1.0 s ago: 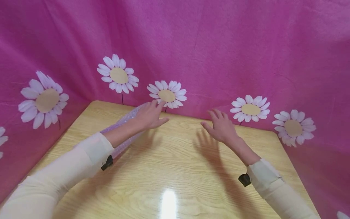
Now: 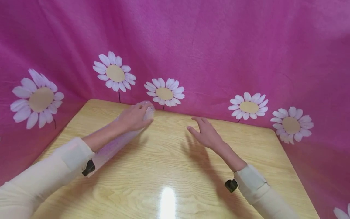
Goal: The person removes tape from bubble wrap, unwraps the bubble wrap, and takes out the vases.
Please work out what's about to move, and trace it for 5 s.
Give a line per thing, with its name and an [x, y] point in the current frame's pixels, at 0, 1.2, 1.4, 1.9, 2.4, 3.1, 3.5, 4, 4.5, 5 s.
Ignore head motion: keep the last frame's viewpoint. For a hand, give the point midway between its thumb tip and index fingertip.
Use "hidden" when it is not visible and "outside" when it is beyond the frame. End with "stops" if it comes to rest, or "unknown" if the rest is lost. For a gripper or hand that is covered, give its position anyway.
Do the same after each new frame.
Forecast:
left hand: [155, 112] [139, 111] [138, 112] [134, 112] [129, 114] [128, 116] [127, 117] [128, 118] stops
right hand: [191, 122] [175, 129] [173, 130] [169, 131] [165, 129] [154, 129] [150, 129] [146, 127] [137, 128] [136, 126]

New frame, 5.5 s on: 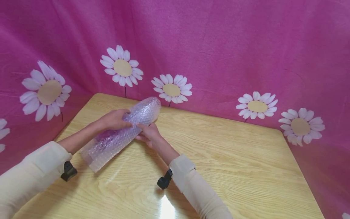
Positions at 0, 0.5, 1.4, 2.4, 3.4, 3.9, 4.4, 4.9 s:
bubble-wrapped purple vase: [123, 131] [124, 131] [131, 132] [143, 136] [160, 142] [168, 146] [176, 151] [184, 152]
left hand: [135, 118] [136, 119] [143, 118] [154, 121] [171, 126] [177, 130] [183, 133] [189, 135]
right hand: [141, 122] [142, 122] [149, 121] [160, 124] [177, 129] [184, 130] [190, 133] [197, 135]

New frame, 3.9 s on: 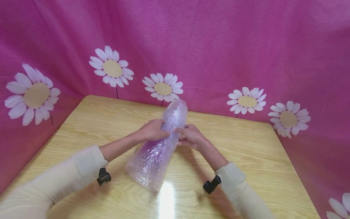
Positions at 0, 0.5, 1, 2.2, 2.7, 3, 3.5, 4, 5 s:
bubble-wrapped purple vase: [161, 144] [169, 148] [177, 150] [185, 152] stops
left hand: [169, 128] [175, 130] [182, 132] [188, 134] [188, 134] [188, 134] stops
right hand: [177, 128] [182, 130] [190, 132] [195, 133] stops

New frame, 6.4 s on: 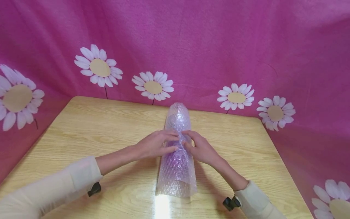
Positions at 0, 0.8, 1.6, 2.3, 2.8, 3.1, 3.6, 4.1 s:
right hand: [184, 136] [186, 140] [184, 149] [184, 151] stops

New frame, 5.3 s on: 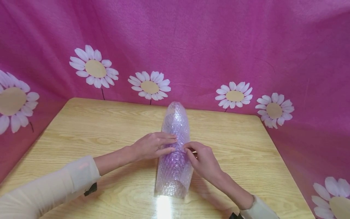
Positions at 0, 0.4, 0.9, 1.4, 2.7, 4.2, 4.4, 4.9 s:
right hand: [186, 147] [188, 147] [194, 146] [198, 146] [190, 138] [180, 121] stops

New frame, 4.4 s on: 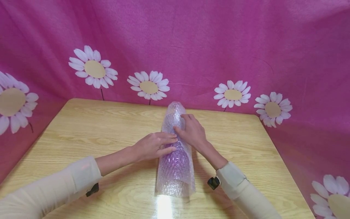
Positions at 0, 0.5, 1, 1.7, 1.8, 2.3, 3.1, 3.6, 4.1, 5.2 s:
right hand: [180, 121] [179, 120] [178, 119] [178, 121] [178, 121] [178, 120] [180, 119] [180, 118] [185, 117] [194, 122]

